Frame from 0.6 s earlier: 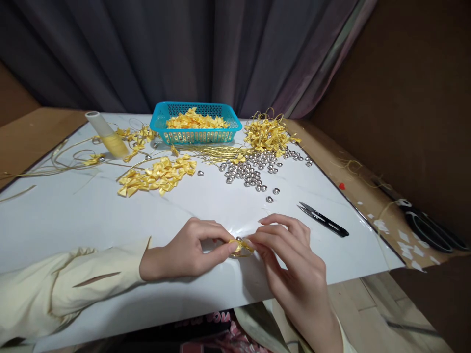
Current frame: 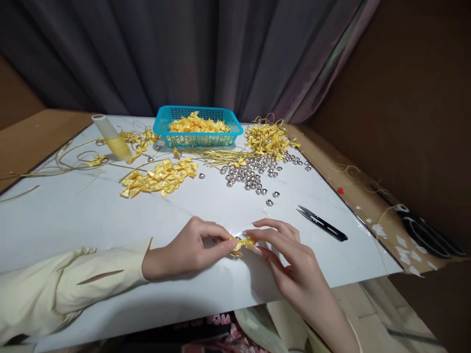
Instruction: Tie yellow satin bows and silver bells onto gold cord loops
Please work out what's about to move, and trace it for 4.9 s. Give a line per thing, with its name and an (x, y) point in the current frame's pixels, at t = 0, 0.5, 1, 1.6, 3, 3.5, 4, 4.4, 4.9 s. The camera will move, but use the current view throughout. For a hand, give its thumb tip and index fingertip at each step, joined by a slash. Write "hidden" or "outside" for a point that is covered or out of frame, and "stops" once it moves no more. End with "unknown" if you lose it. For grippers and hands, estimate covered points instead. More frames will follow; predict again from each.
yellow satin bow with bell and gold cord loop: (241, 244) (241, 238) (241, 238) (240, 233) (239, 226) (239, 223) (238, 221) (238, 218) (236, 217)
black thread snips: (323, 225) (323, 225) (323, 225) (323, 225) (295, 240) (257, 247) (252, 245) (255, 243) (296, 232)
left hand: (236, 242)/(238, 253) (237, 233)/(238, 248) (239, 233)/(240, 247) (239, 231)/(242, 243) (236, 227)/(243, 235) (236, 226)/(242, 238) (234, 225)/(240, 238) (235, 219)/(238, 238) (234, 220)/(240, 229)
right hand: (262, 243)/(247, 239) (258, 248)/(254, 247) (259, 241)/(260, 218) (262, 235)/(249, 233) (292, 245)/(285, 237) (256, 248)/(246, 231) (251, 246)/(244, 225) (251, 245)/(248, 222) (291, 230)/(288, 216)

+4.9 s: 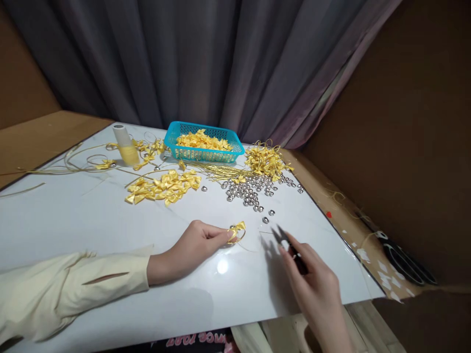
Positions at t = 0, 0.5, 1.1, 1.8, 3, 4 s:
yellow satin bow with bell and gold cord loop: (236, 231) (239, 233) (241, 238) stops
black thread snips: (290, 250) (305, 244) (308, 248) stops
left hand: (235, 234)/(238, 243) (235, 237)/(238, 249) (237, 243)/(238, 263) (236, 245)/(234, 263) (236, 245)/(243, 259) (237, 245)/(243, 260)
right hand: (285, 248)/(283, 234) (299, 239)/(298, 232) (249, 240)/(248, 241) (251, 244)/(247, 249) (250, 243)/(245, 247) (252, 244)/(247, 250)

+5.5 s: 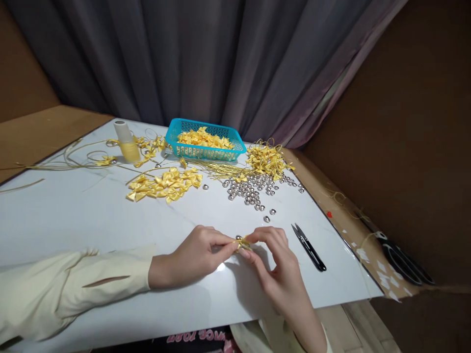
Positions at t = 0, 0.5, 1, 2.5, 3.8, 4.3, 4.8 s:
right hand: (249, 247)/(247, 247) (251, 243)/(244, 246) (252, 247)/(251, 256) (256, 269)/(262, 288) (288, 260)/(282, 256) (280, 253)/(282, 246) (262, 237)/(245, 238)

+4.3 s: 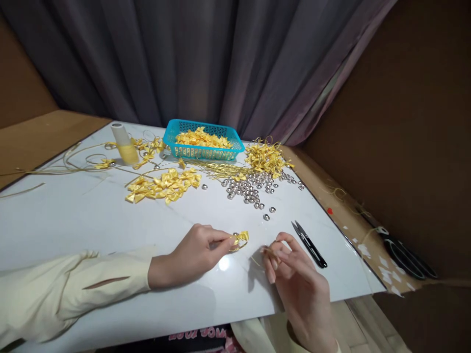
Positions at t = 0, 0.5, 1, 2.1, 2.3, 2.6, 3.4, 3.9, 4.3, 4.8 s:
yellow satin bow with bell and gold cord loop: (240, 239) (245, 242) (248, 252) (247, 247) (245, 247) stops
sewing needle with thread: (271, 249) hidden hidden hidden hidden hidden (249, 250) stops
left hand: (234, 239)/(233, 255) (238, 247)/(242, 256) (239, 257)/(245, 266) (238, 249)/(244, 257) (237, 249)/(242, 258) (238, 250)/(239, 263) (237, 251)/(244, 261) (239, 253)/(242, 262) stops
right hand: (279, 250)/(280, 243) (261, 235)/(244, 236) (255, 233)/(255, 274) (259, 237)/(234, 254) (257, 235)/(235, 235) (251, 238)/(236, 233) (254, 242)/(252, 255) stops

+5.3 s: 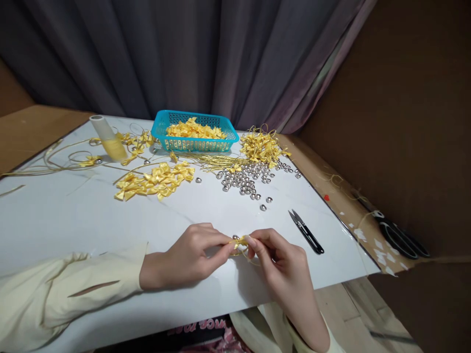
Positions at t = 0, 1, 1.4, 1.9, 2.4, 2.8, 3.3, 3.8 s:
yellow satin bow with bell and gold cord loop: (240, 243) (239, 244) (239, 245) (241, 243) (238, 240) (236, 234) (236, 229) (239, 235)
sewing needle with thread: (244, 242) hidden hidden (243, 231) (255, 285) (256, 262) (256, 239) (257, 218)
left hand: (234, 245)/(237, 255) (234, 244)/(236, 256) (234, 246)/(232, 260) (233, 245)/(236, 256) (231, 238)/(233, 250) (232, 231)/(235, 244) (233, 226)/(236, 240) (234, 235)/(238, 246)
right hand: (252, 237)/(246, 247) (252, 237)/(246, 249) (244, 234)/(246, 248) (248, 250)/(252, 248) (251, 287)/(252, 283) (266, 316)/(270, 325) (383, 303)/(380, 307) (249, 242)/(244, 224)

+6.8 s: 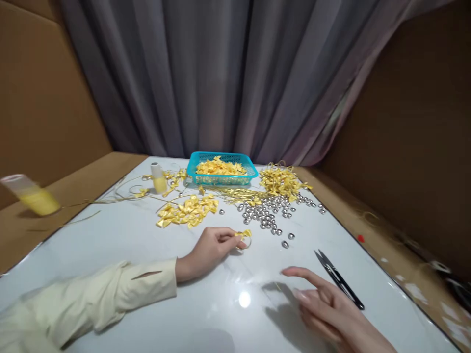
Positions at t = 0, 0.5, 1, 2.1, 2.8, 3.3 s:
yellow satin bow with bell and gold cord loop: (243, 236) (239, 232) (239, 231) (250, 242) (249, 244) (255, 256)
sewing needle with thread: hidden (294, 291) (282, 296) (254, 260) (258, 262) (262, 264)
left hand: (244, 238)/(246, 248) (241, 231)/(242, 240) (238, 230)/(241, 240) (244, 247)/(251, 251) (247, 246)/(251, 256) (252, 259)/(255, 270)
right hand: (300, 287)/(287, 274) (297, 290)/(278, 261) (295, 277)/(281, 248) (254, 262)/(249, 275) (355, 246)/(352, 238) (263, 265)/(258, 277)

